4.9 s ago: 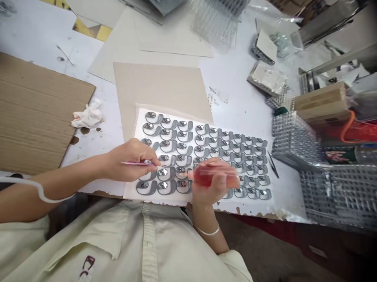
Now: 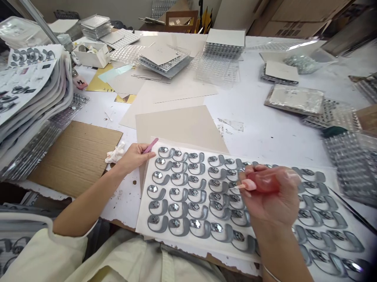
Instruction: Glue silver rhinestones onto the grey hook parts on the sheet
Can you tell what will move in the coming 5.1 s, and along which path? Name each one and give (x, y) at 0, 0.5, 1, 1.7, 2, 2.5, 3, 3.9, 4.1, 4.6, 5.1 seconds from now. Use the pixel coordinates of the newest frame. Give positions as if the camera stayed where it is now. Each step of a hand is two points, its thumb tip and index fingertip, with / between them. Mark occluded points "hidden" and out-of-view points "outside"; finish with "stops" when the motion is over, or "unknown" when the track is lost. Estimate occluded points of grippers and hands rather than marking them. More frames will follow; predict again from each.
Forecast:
red glue squeeze bottle: hidden (266, 183) (261, 186) (220, 192) (212, 193) (208, 193) (205, 195) (206, 195) (206, 195) (212, 195) (228, 193)
pink rhinestone picker tool: (150, 146) (152, 154) (155, 161) (166, 167) (168, 169) (169, 169) (170, 169) (170, 170) (170, 169) (170, 170) (158, 157)
left hand: (158, 153)/(150, 158) (159, 160)/(156, 158) (162, 165)/(162, 160) (174, 177)/(176, 169) (174, 178)/(177, 171) (175, 179)/(177, 172) (175, 178)/(178, 170) (175, 180)/(177, 172) (175, 179)/(177, 172) (176, 179)/(177, 172) (169, 169)/(171, 160)

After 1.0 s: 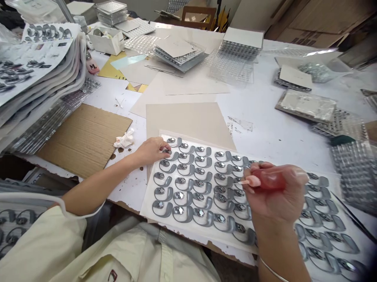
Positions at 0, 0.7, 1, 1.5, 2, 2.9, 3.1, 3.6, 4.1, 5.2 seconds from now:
red glue squeeze bottle: (273, 179) (233, 180) (223, 181) (219, 181) (216, 183) (217, 183) (217, 183) (224, 183) (241, 181) (241, 181)
pink rhinestone picker tool: (164, 150) (176, 155) (178, 158) (179, 159) (179, 159) (179, 159) (179, 159) (179, 159) (169, 145) (170, 137)
left hand: (170, 154)/(170, 150) (184, 165)/(185, 159) (184, 167)/(185, 161) (184, 168)/(186, 163) (184, 167)/(186, 161) (185, 168)/(185, 163) (185, 168)/(185, 162) (185, 168)/(185, 163) (180, 157)/(181, 150) (171, 143)/(171, 141)
right hand: (286, 168)/(267, 169) (222, 182)/(225, 168) (214, 185)/(216, 169) (210, 183)/(211, 168) (206, 185)/(208, 169) (207, 183)/(208, 170) (207, 183)/(208, 170) (215, 185)/(215, 171) (238, 181)/(230, 169) (237, 178)/(229, 170)

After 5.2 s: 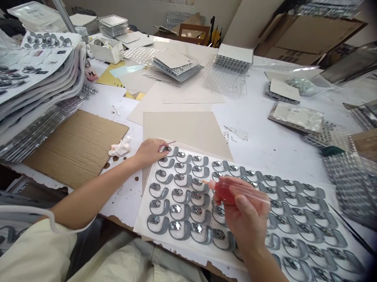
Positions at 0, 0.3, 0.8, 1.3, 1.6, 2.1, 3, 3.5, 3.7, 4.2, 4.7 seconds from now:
red glue squeeze bottle: (239, 194) (240, 193) (238, 191) (239, 192) (242, 193) (306, 218) (300, 190) (295, 188) (289, 189) (284, 192) (256, 196)
pink rhinestone picker tool: (167, 145) (166, 146) (166, 149) (164, 149) (163, 147) (140, 120) (181, 150) (184, 155) (184, 154) (178, 152) (184, 162)
left hand: (168, 152)/(167, 149) (167, 152)/(168, 148) (166, 152)/(169, 148) (166, 152)/(168, 148) (167, 152)/(167, 146) (146, 125)/(153, 124) (180, 154)/(181, 149) (181, 156)/(181, 156) (180, 156)/(179, 157) (182, 153)/(182, 151) (198, 173)/(192, 166)
right hand: (235, 191)/(227, 182) (236, 191)/(228, 178) (235, 192)/(226, 178) (236, 192)/(228, 178) (239, 193)/(231, 179) (348, 230)/(288, 202) (334, 190)/(287, 185) (324, 186)/(286, 187) (312, 188)/(277, 184) (295, 188)/(269, 184) (258, 194)/(240, 181)

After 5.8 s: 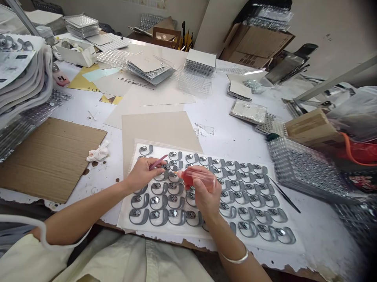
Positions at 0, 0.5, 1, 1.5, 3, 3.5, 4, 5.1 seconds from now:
red glue squeeze bottle: (198, 178) (197, 179) (197, 179) (197, 179) (217, 176) (213, 174) hidden (156, 200)
pink rhinestone picker tool: (158, 161) (157, 161) (157, 161) (157, 162) (125, 173) (129, 183) stops
left hand: (166, 170)/(166, 165) (166, 169)/(166, 166) (166, 170)/(166, 166) (166, 169)/(165, 166) (134, 176)/(133, 174) (133, 187)/(136, 180) stops
right hand: (194, 177)/(191, 168) (192, 179)/(190, 169) (190, 179)/(190, 170) (191, 180)/(190, 170) (219, 175)/(207, 174) (215, 172)/(204, 172) unknown

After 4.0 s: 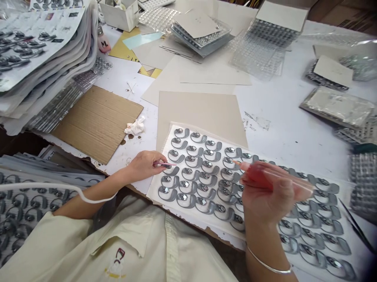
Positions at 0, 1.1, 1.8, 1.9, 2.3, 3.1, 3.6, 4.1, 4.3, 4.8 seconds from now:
red glue squeeze bottle: hidden (193, 187) (283, 224) (279, 224) (235, 208) (198, 206) (194, 203) (194, 203) (194, 202) (201, 206)
pink rhinestone picker tool: (162, 164) (164, 162) (164, 162) (164, 163) (166, 177) stops
left hand: (165, 167)/(166, 164) (166, 166)/(168, 163) (165, 166)/(167, 162) (165, 167)/(166, 161) (164, 182)/(165, 178) (165, 180)/(168, 175) stops

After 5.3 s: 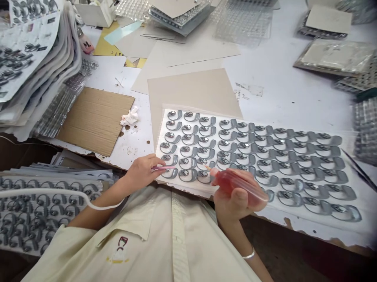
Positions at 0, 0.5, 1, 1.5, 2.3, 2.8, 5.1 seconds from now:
red glue squeeze bottle: (240, 187) (246, 195) (210, 191) (207, 190) (197, 189) (197, 188) outside
pink rhinestone picker tool: (161, 167) (162, 172) (164, 169) (161, 168) (160, 167) (160, 167) (191, 73)
left hand: (164, 169)/(164, 165) (163, 172)/(165, 168) (167, 173)/(166, 168) (166, 172)/(165, 168) (166, 173)/(165, 168) (166, 172)/(165, 168) (201, 65)/(206, 71)
right hand: (238, 187)/(228, 174) (247, 199)/(234, 181) (204, 195)/(204, 180) (202, 193)/(202, 179) (188, 190)/(192, 178) (189, 189)/(192, 178) outside

